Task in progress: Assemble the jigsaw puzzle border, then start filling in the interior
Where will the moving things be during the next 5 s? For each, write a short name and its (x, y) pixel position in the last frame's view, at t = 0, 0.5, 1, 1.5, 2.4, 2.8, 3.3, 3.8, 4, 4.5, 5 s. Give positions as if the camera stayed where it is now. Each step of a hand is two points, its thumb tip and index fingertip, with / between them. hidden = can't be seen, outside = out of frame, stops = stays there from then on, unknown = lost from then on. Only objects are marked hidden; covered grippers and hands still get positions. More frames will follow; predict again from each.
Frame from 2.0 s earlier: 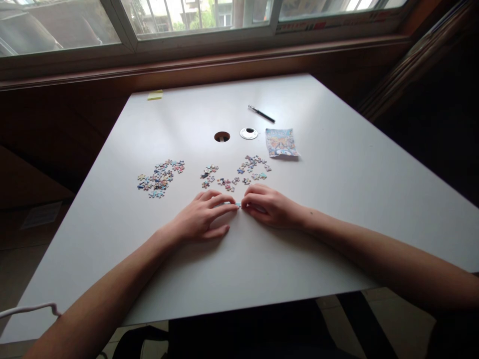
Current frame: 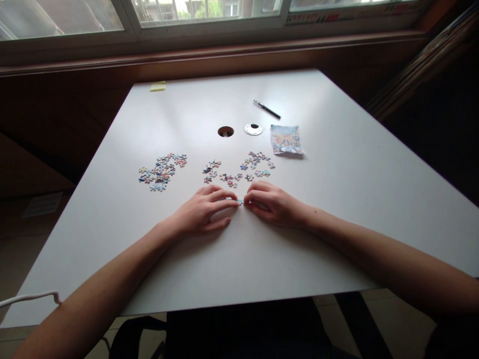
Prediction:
light blue puzzle piece: (267, 173) (267, 173) (267, 173) (267, 173) (267, 173) (267, 173) (267, 172) (266, 172) (266, 172) (273, 170) (254, 198)
left hand: (228, 218)/(241, 207) (228, 218)/(241, 207) (228, 218)/(241, 206) (228, 218)/(241, 207) (228, 218)/(240, 207) (228, 219)/(240, 207) (227, 217)/(240, 205) (227, 218)/(239, 208) (227, 218)/(240, 208) (224, 213)/(239, 192) (226, 216)/(239, 210)
right hand: (250, 206)/(246, 207) (250, 206)/(246, 207) (251, 206)/(246, 207) (251, 206)/(246, 207) (250, 205)/(246, 207) (250, 206)/(246, 208) (266, 181)/(264, 181) (269, 173)/(265, 169) (268, 174)/(266, 172) (274, 170)/(272, 166) (259, 198)/(253, 199)

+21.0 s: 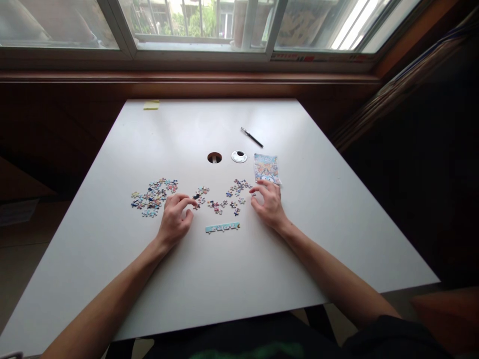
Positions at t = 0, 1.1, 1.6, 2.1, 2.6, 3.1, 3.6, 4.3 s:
dark blue puzzle piece: (235, 187) (235, 187) (235, 187) (235, 187) (239, 190) (237, 193) (212, 227) (207, 234)
left hand: (188, 209)/(197, 206) (182, 214)/(188, 215) (182, 214)/(188, 216) (183, 214)/(189, 216) (183, 214)/(189, 216) (183, 214)/(189, 216) (189, 215)/(197, 215) (203, 227)/(209, 226)
right hand: (254, 198)/(251, 193) (258, 194)/(258, 190) (255, 194)/(255, 192) (240, 194)/(241, 191) (239, 192)/(239, 192) (239, 192)/(240, 194) (218, 228)/(216, 230) (214, 237)/(208, 237)

